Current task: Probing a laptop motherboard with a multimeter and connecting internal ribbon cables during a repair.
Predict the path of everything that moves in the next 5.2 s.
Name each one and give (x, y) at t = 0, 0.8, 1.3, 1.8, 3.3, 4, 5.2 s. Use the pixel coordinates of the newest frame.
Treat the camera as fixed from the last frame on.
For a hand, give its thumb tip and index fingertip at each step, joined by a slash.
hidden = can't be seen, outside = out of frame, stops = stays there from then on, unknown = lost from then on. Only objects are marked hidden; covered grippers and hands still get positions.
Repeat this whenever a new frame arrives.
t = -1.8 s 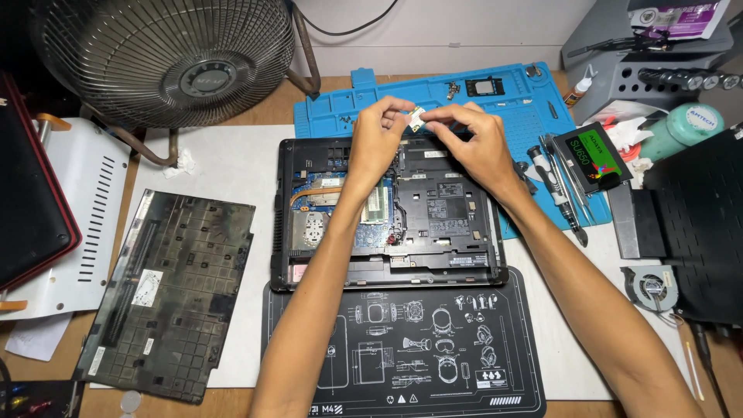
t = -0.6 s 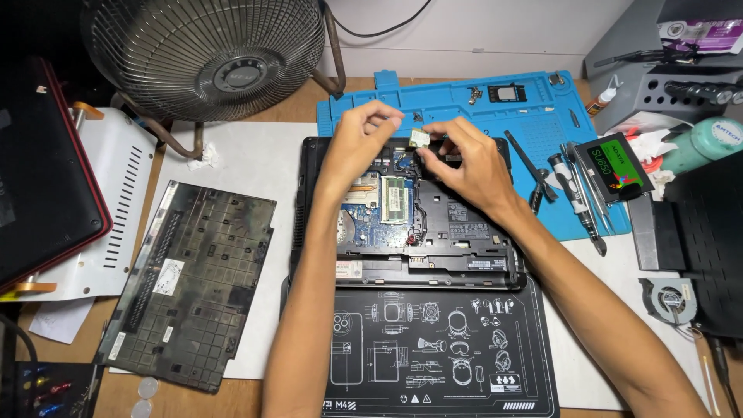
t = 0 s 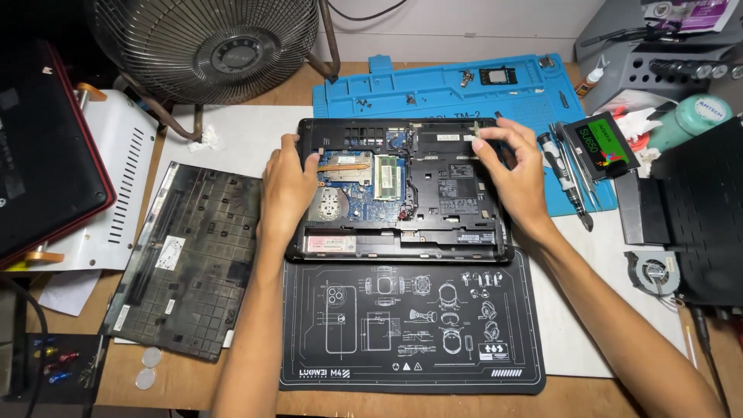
black laptop with exposed motherboard: (401, 189) (398, 210) (399, 248) stops
small wireless card with white label: (476, 135) (463, 148) (441, 167) (429, 170) (361, 187) (365, 192) (368, 193)
left hand: (311, 155)/(297, 140) (307, 172)/(283, 142) (304, 231)/(282, 222) (310, 227)/(284, 220) (362, 198)/(352, 185) (363, 203)/(354, 193) (366, 204)/(358, 195)
right hand: (474, 140)/(479, 131) (459, 158)/(464, 144) (442, 180)/(441, 163) (434, 182)/(433, 163) (370, 194)/(362, 179) (372, 199)/(369, 186) (379, 202)/(377, 184)

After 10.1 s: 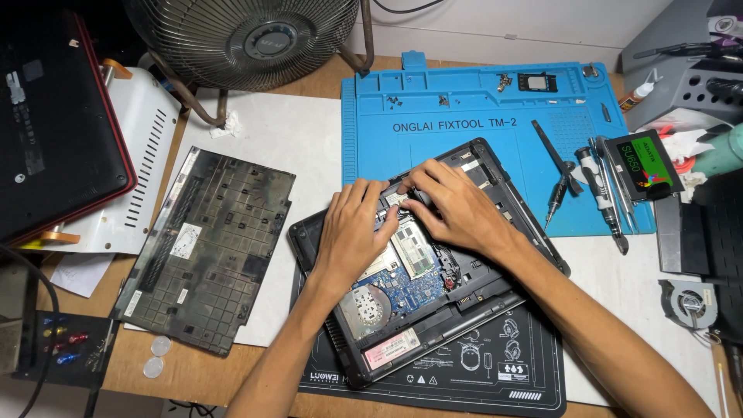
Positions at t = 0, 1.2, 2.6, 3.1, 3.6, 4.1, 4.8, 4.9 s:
black precision screwdriver: (558, 193) (558, 193) (558, 193) (558, 193) (556, 185) (572, 153) (563, 117) (561, 116)
left hand: (393, 210)/(387, 187) (381, 201)/(388, 188) (385, 199)/(397, 194) (437, 203)/(446, 192) (475, 203)/(472, 202) (463, 184)/(465, 176) (447, 167)/(448, 166) (447, 168)/(448, 166)
right hand: (407, 204)/(405, 192) (424, 195)/(416, 206) (428, 194)/(420, 198) (578, 168)/(592, 171) (545, 173)/(554, 166) (569, 137)/(573, 123) (545, 120)/(556, 95) (540, 122)/(547, 105)

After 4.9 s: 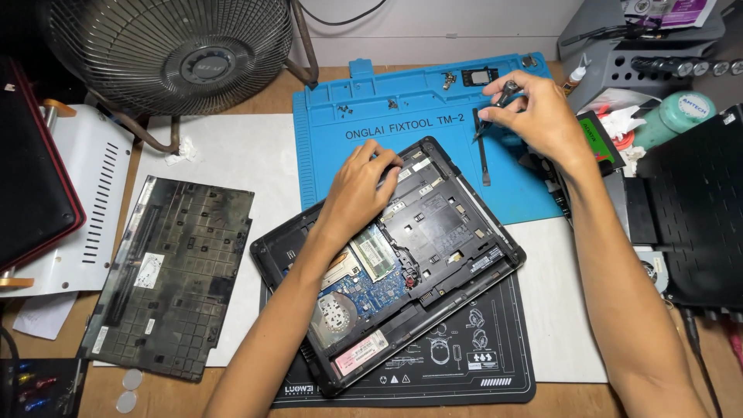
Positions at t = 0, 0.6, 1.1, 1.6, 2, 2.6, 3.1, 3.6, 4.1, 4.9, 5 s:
black precision screwdriver: (497, 108) (483, 91) (463, 108) (465, 108) (465, 106) (464, 107) (464, 102) (450, 96) (389, 124) stops
left hand: (397, 169)/(399, 167) (397, 172)/(398, 171) (399, 160)/(401, 161) (397, 107)/(401, 108) (404, 104)/(404, 107) (405, 101)/(405, 101) (351, 135)/(354, 125) (344, 143)/(345, 131) stops
right hand: (480, 115)/(485, 98) (465, 99)/(464, 91) (446, 113)/(444, 113) (448, 112)/(447, 113) (450, 109)/(448, 111) (450, 109)/(447, 111) (447, 107)/(445, 109) (436, 110)/(434, 88) (377, 132)/(377, 114) stops

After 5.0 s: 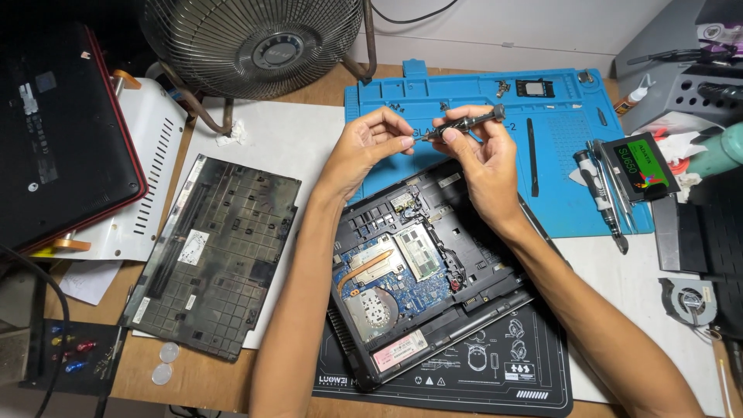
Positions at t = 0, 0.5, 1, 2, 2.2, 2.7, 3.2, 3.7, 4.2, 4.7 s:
black precision screwdriver: (461, 125) (459, 121) (456, 142) (430, 177) (431, 178) (428, 177) (425, 180) (421, 186) stops
tiny screw: (414, 139) (416, 144) (423, 168) hidden hidden hidden hidden hidden hidden hidden
left hand: (414, 141)/(412, 129) (416, 147)/(414, 131) (405, 133)/(407, 130) (409, 204)/(429, 172) (408, 203)/(429, 174) (406, 203)/(426, 176) (405, 205)/(425, 180) (405, 205)/(426, 180) (406, 206)/(422, 182) (403, 205)/(426, 175)
right hand: (447, 128)/(450, 113) (445, 131)/(458, 101) (446, 152)/(480, 109) (429, 191)/(448, 157) (427, 189)/(447, 157) (427, 189)/(446, 158) (422, 191)/(437, 163) (419, 201)/(434, 170) (413, 204)/(415, 173) (419, 200)/(422, 171)

